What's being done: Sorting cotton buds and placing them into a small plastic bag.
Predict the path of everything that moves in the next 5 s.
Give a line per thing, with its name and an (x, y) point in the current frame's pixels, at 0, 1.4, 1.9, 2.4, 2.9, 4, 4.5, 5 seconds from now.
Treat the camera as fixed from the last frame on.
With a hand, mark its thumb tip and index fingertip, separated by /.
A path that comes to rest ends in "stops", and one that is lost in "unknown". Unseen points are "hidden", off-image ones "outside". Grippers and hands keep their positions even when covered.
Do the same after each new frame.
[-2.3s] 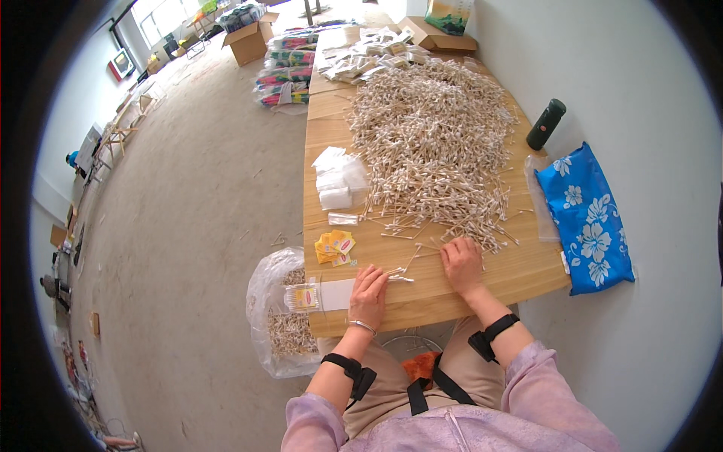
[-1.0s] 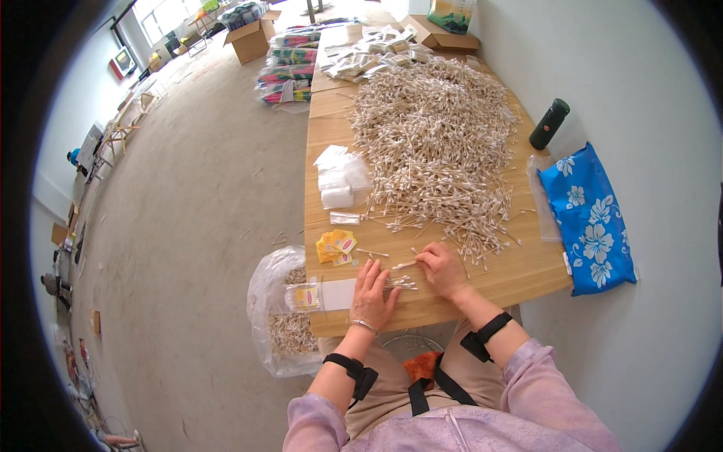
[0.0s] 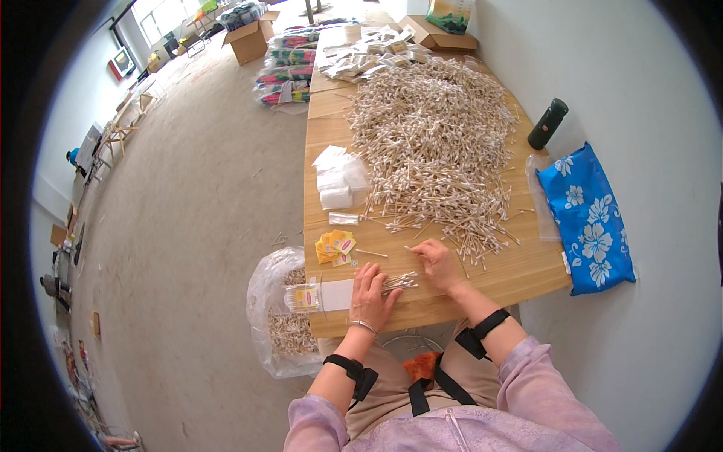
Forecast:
bunch of cotton buds: (400, 281) (384, 290) (388, 296) (383, 294) (391, 287) (398, 280) (388, 281) (380, 281)
left hand: (398, 292)/(384, 274) (366, 277)/(364, 264) (370, 273)/(372, 260) (366, 280)/(363, 262) (374, 266)/(375, 258) (386, 273)/(383, 269) (377, 273)/(381, 272) (354, 273)/(359, 288)
right hand: (421, 259)/(412, 251) (390, 307)/(396, 272) (391, 323)/(393, 285) (389, 321)/(388, 285) (395, 318)/(388, 290) (412, 275)/(413, 273) (394, 284)/(394, 285) (393, 281)/(389, 286)

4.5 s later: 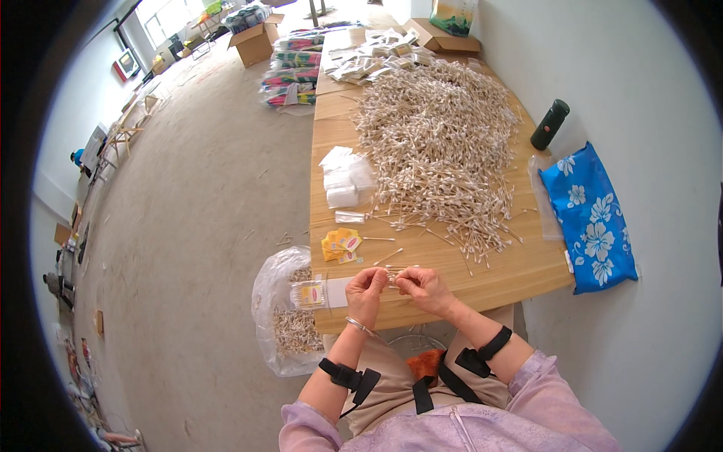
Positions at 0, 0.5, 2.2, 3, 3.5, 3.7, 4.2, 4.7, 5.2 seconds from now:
left hand: (381, 271)/(385, 270) (359, 271)/(363, 286) (379, 291)/(380, 281) (386, 292)/(377, 269) (381, 288)/(370, 262) (370, 284)/(361, 261) (368, 282)/(360, 263) (364, 281)/(358, 264) (362, 282)/(358, 266)
right hand: (398, 282)/(398, 283) (397, 278)/(394, 283) (408, 293)/(406, 288) (406, 274)/(404, 264) (391, 295)/(390, 269) (385, 306)/(391, 270) (401, 273)/(400, 271) (399, 282)/(398, 268) (388, 317)/(391, 278)

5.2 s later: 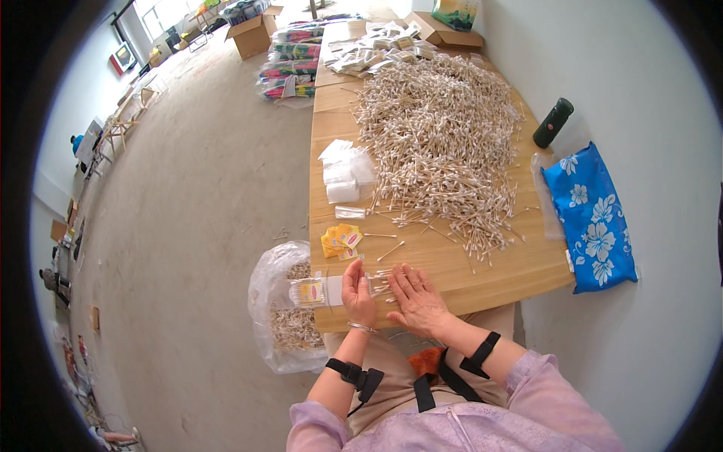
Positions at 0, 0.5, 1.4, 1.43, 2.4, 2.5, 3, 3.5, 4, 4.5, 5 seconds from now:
left hand: (362, 278)/(358, 262) (358, 275)/(355, 260) (349, 269)/(348, 254) (348, 268)/(347, 253) (356, 269)/(360, 254) (357, 269)/(361, 254) (352, 264)/(358, 249) (356, 270)/(363, 255) (356, 271)/(363, 254) (350, 268)/(361, 253) (352, 267)/(361, 251)
right hand: (389, 314)/(392, 275) (388, 302)/(392, 263) (394, 289)/(397, 255) (399, 284)/(403, 251) (406, 265)/(404, 246) (401, 265)/(399, 247) (399, 257)/(391, 242) (386, 306)/(392, 265) (402, 266)/(407, 240) (381, 307)/(387, 268) (401, 273)/(411, 245)

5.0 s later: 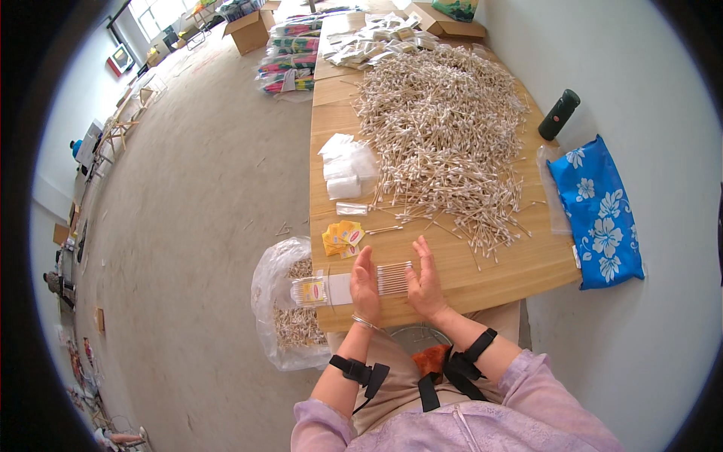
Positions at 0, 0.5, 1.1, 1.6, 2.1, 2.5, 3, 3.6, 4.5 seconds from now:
bunch of cotton buds: (393, 278) (391, 279) (385, 280) (384, 279) (384, 277) (384, 276) (385, 277) (387, 280) (376, 285)
left hand: (354, 265)/(363, 248) (356, 265)/(366, 249) (382, 288)/(375, 269) (398, 315)/(389, 289) (398, 311)/(389, 284) (398, 307)/(386, 278) (396, 302)/(385, 275) (386, 300)/(383, 269) (357, 271)/(357, 255)
right hand: (405, 271)/(415, 242) (399, 287)/(410, 252) (383, 312)/(396, 263) (392, 310)/(397, 262) stops

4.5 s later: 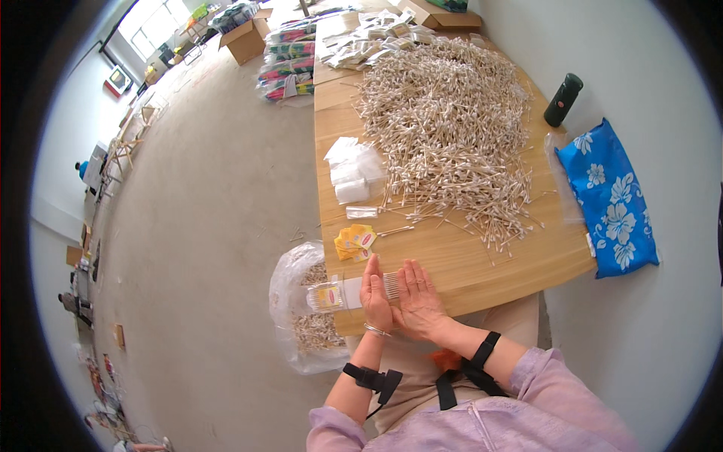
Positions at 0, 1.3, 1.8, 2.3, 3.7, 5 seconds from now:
bunch of cotton buds: (391, 286) (356, 293) (345, 293) (337, 296) hidden hidden
bunch of cotton buds: hidden hidden hidden hidden (402, 242) (433, 249)
left hand: (371, 274)/(370, 258) (316, 287)/(305, 276) (313, 281)/(322, 273) (297, 286)/(315, 272) (398, 286)/(392, 263) (419, 278)/(409, 261)
right hand: (390, 308)/(402, 269) (359, 314)/(368, 273) (349, 317)/(356, 276) (349, 288)/(362, 255) (415, 253)/(411, 240) (447, 251)/(445, 246)

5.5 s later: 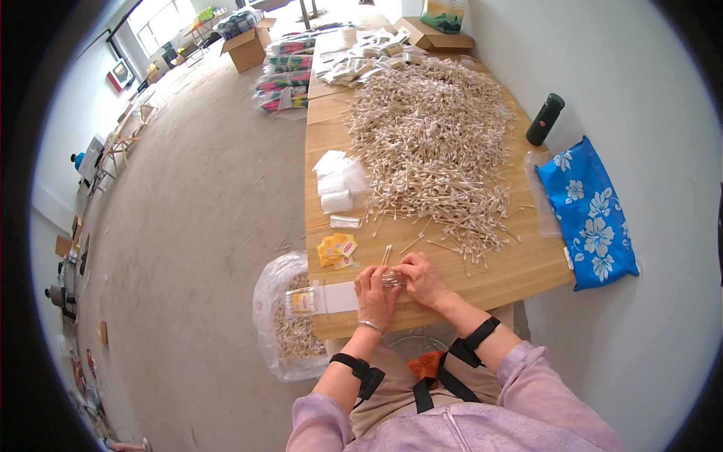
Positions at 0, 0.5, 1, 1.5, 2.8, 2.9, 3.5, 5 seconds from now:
bunch of cotton buds: (392, 278) (407, 276) (384, 282) (385, 282) (386, 284) (385, 285) (393, 278) (396, 280)
left hand: (399, 289)/(386, 271) (400, 287)/(391, 267) (366, 280)/(362, 264) (362, 279)/(364, 266) stops
right hand: (403, 272)/(396, 267) (421, 239)/(416, 237) (387, 306)/(394, 268) (391, 317)/(394, 278) (386, 310)/(391, 271) (386, 313)/(391, 273) (401, 268)/(397, 244) (408, 242)/(404, 227)

